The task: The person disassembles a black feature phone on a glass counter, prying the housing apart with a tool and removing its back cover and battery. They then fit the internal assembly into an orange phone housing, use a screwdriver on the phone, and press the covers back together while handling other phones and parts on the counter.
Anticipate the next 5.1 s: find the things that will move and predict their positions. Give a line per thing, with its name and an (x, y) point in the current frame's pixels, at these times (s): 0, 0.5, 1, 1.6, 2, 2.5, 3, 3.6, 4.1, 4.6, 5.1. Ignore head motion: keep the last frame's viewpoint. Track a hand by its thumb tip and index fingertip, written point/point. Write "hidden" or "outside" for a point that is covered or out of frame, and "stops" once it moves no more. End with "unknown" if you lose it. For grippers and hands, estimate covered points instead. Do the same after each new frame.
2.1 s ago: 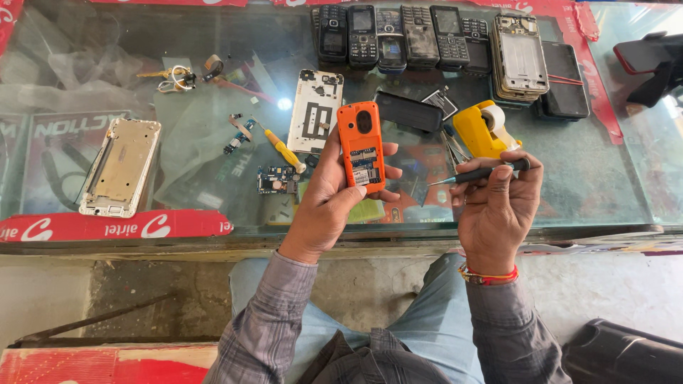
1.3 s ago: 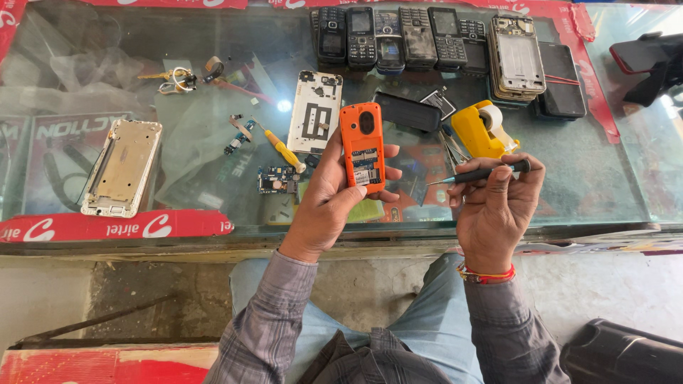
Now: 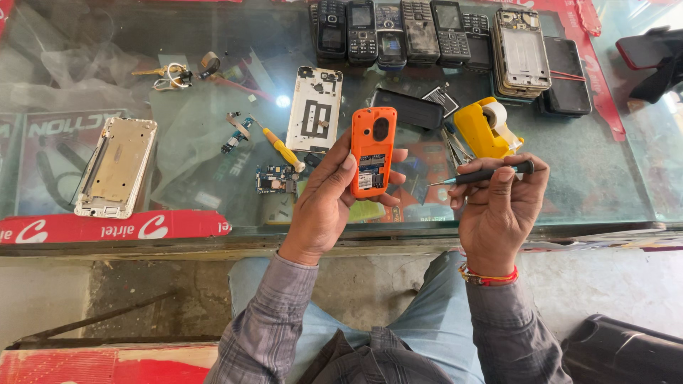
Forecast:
orange and black feature phone: (372, 151) (370, 150) (358, 142) (351, 149) (358, 151) (358, 154) (358, 155) (363, 156) (368, 157) (368, 154) (361, 155)
black and green screwdriver: (482, 174) (482, 174) (465, 173) (421, 155) (438, 158) stops
left hand: (349, 156)/(368, 118) (348, 154)/(368, 117) (339, 148)/(358, 113) (362, 161)/(324, 101) (372, 166)/(334, 105) (369, 185)/(336, 108) (373, 185)/(338, 108) (374, 189)/(339, 110) (378, 188)/(340, 111) (381, 186)/(338, 112) (374, 187)/(335, 114)
right hand: (513, 170)/(510, 166) (512, 171)/(508, 166) (480, 171)/(490, 167) (427, 174)/(420, 165) (389, 195)/(385, 169) (393, 193)/(387, 172) (388, 194)/(383, 175) (394, 202)/(384, 173) (398, 200)/(381, 164) (397, 201)/(382, 162) (389, 202)/(378, 163)

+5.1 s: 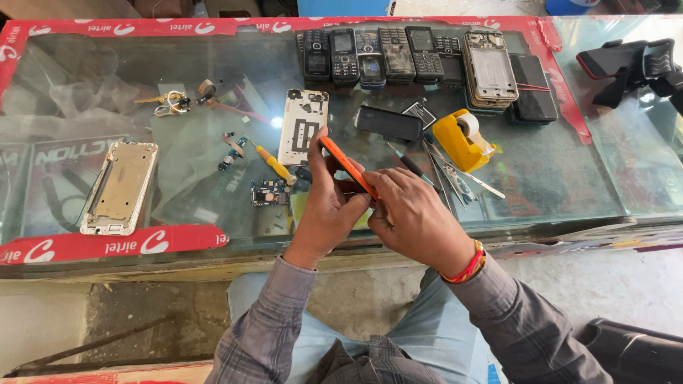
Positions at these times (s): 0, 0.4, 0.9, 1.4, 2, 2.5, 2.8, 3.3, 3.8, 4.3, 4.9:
left hand: (363, 197)/(324, 131) (357, 194)/(320, 132) (371, 191)/(326, 129) (376, 192)/(327, 125) (378, 193)/(336, 123) (365, 185)/(318, 121) (358, 189)/(324, 127) (342, 189)/(322, 132) (343, 181)/(323, 132) (365, 188)/(325, 120) (378, 194)/(335, 120)
right hand: (378, 210)/(365, 174) (364, 210)/(358, 168) (378, 200)/(368, 166) (380, 169)/(365, 146) (360, 171)/(358, 156) (363, 182)/(346, 147) (376, 200)/(362, 160) (376, 212)/(357, 170) (372, 203)/(360, 170) (365, 209)/(371, 161) (378, 190)/(373, 163)

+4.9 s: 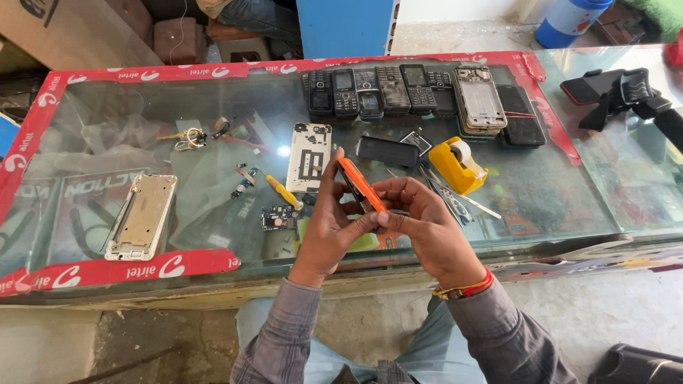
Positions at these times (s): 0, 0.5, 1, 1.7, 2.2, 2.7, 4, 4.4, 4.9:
orange and black feature phone: (361, 186) (369, 184) (372, 196) (378, 194) (377, 188) (365, 187) (371, 191) (368, 190) (364, 192)
left hand: (381, 217)/(339, 150) (387, 217)/(351, 158) (383, 215)/(359, 174) (392, 217)/(380, 181) (379, 214)/(348, 177) (362, 211)/(346, 191) (376, 200)/(356, 165) (382, 203)/(358, 170) (382, 202)/(357, 169)
right hand: (381, 213)/(375, 188) (391, 198)/(378, 183) (399, 174)/(381, 146) (406, 178)/(387, 148) (397, 186)/(400, 147) (375, 193)/(390, 156) (388, 203)/(366, 177) (377, 194)/(356, 175) (378, 207)/(356, 185)

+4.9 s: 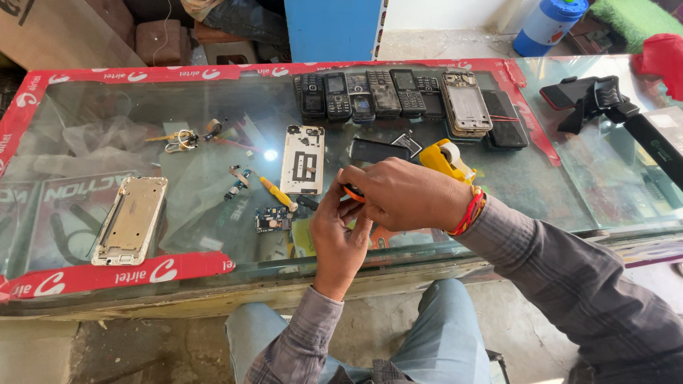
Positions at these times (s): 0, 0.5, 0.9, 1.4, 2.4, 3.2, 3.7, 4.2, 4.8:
left hand: (374, 203)/(349, 171) (373, 205)/(352, 179) (376, 211)/(349, 184) (369, 202)/(347, 196) (359, 198)/(331, 173) (370, 203)/(346, 175) (373, 208)/(347, 182) (373, 210)/(350, 187) (376, 209)/(348, 191)
right hand: (371, 208)/(349, 186) (362, 211)/(344, 189) (348, 209)/(344, 189) (351, 218)/(337, 190) (371, 204)/(342, 170) (392, 199)/(350, 180) (367, 215)/(357, 189) (372, 229)/(347, 193) (360, 212)/(339, 195)

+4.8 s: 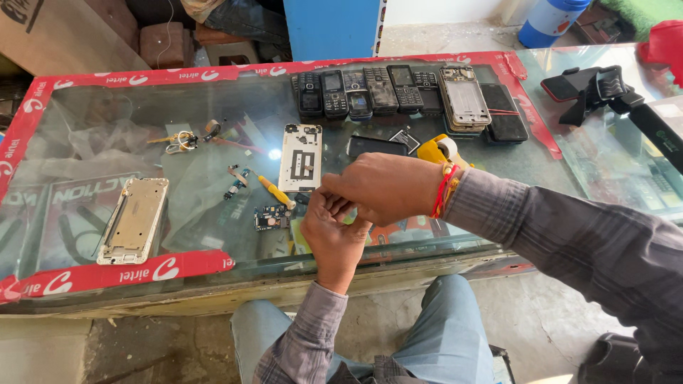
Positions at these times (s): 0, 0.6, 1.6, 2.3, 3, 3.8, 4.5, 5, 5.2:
orange and black feature phone: hidden (358, 184) (327, 187) (337, 193) (351, 207) (346, 180) stops
left hand: (375, 205)/(347, 189) (350, 192)/(326, 161) (314, 189)/(321, 160) (309, 184)/(313, 157) (327, 190)/(339, 164) (349, 189)/(334, 153) (354, 192)/(338, 154) (350, 193)/(336, 155) (350, 197)/(336, 154)
right hand: (358, 209)/(338, 192) (371, 198)/(344, 173) (334, 205)/(337, 174) (374, 205)/(366, 178) (363, 241)/(353, 190) (350, 175)/(330, 166) (353, 174)/(334, 157) (343, 173)/(334, 158) (344, 179)/(337, 157)

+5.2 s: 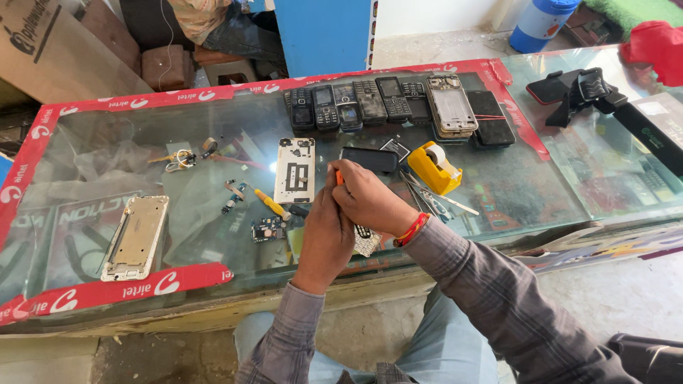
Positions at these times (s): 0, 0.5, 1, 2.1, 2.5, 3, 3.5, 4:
orange and black feature phone: (341, 186) (338, 191) (340, 203) (339, 199) (334, 201) (325, 208) stops
left hand: (346, 206)/(330, 165) (340, 196)/(324, 161) (321, 192)/(340, 177) (333, 210)/(335, 177) (335, 210)/(320, 173) (343, 217)/(324, 187) (338, 219)/(329, 192) (335, 225)/(330, 194)
right hand: (339, 188)/(332, 168) (344, 184)/(326, 167) (357, 213)/(344, 160) (351, 233)/(360, 197) (356, 225)/(356, 198) (362, 225)/(345, 192) (367, 227)/(349, 199) (371, 227)/(349, 195)

